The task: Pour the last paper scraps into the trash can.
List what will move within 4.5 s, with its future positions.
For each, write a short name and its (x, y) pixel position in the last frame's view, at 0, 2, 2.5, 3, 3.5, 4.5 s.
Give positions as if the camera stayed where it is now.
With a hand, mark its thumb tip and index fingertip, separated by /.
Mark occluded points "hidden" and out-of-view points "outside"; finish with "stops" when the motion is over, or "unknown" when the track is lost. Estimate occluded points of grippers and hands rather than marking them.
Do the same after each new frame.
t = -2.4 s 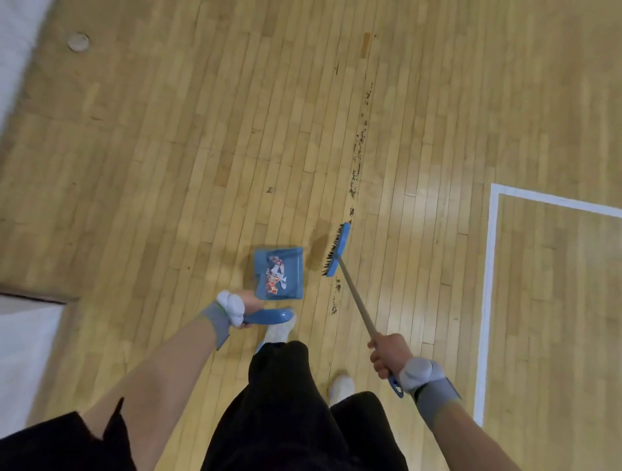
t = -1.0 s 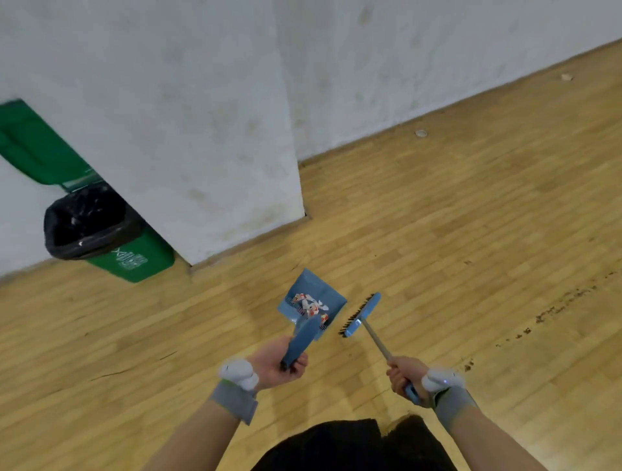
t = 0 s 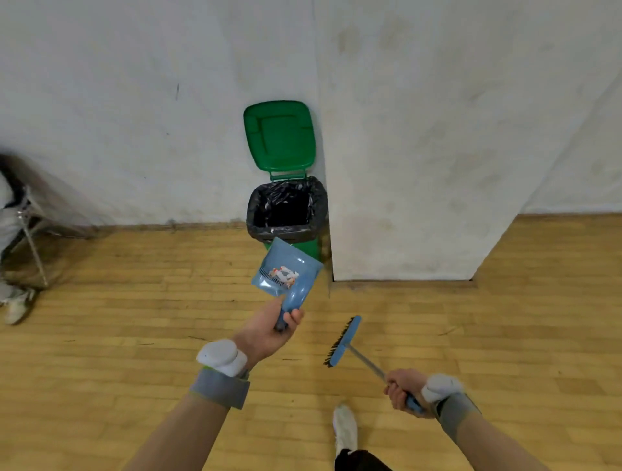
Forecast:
blue broom: (358, 354) (268, 247) (256, 239) (210, 230) (120, 217) (70, 194)
blue long-handled dustpan: (288, 277) (242, 148) (217, 143) (146, 162) (52, 212) (92, 216)
pile of red and white paper scraps: (283, 277) (273, 230) stops
left hand: (294, 305)/(299, 301) (212, 197)/(214, 200) (201, 156)/(203, 154) (138, 137)/(139, 141) (66, 147)/(69, 150) (120, 191)/(111, 187)
right hand: (388, 386)/(393, 390) (280, 270)/(279, 268) (267, 266)/(265, 261) (218, 237)/(218, 237) (126, 182)/(131, 186) (75, 161)/(82, 161)

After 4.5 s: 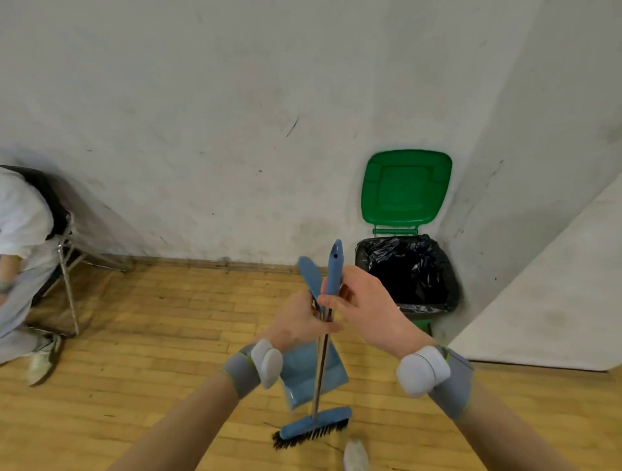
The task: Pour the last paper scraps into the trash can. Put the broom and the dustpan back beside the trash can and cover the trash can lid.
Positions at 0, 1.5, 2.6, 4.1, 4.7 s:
blue broom: (322, 364) (314, 250) (330, 234) (303, 239) (297, 246)
blue long-handled dustpan: (309, 371) (304, 272) (317, 255) (292, 256) (292, 263)
left hand: (343, 323)/(330, 317) (319, 210)/(314, 209) (339, 191)/(330, 192) (297, 232)/(295, 233) (299, 230)/(297, 234)
right hand: (318, 295)/(323, 291) (306, 187)/(308, 184) (329, 169)/(331, 166) (301, 206)/(295, 208) (293, 213)/(292, 213)

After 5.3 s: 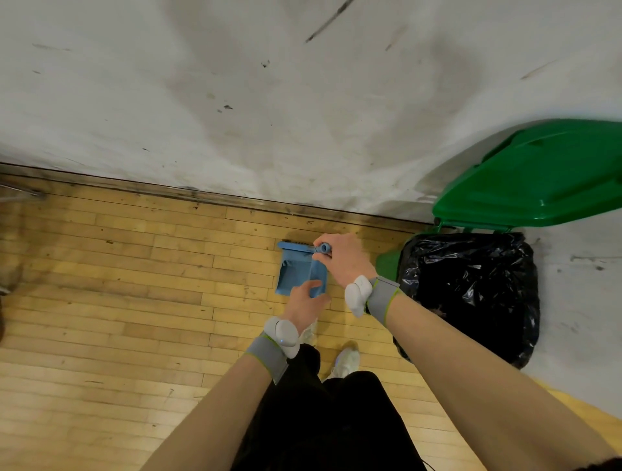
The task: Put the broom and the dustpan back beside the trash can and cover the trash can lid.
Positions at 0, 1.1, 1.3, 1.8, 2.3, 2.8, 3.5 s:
blue long-handled dustpan: (300, 275) (347, 295) stops
green trash can lid: (539, 176) (539, 176) (547, 178) (569, 216) (549, 310) (525, 325) (553, 361)
left hand: (329, 295)/(320, 281) (473, 228)/(457, 208) (554, 182)/(511, 156) (557, 201)/(541, 211) (484, 332)/(472, 331) (468, 363)/(472, 367) (479, 391)/(470, 419)
right hand: (315, 253)/(318, 246) outside outside outside outside (578, 383)/(573, 375) (549, 447)/(532, 441)

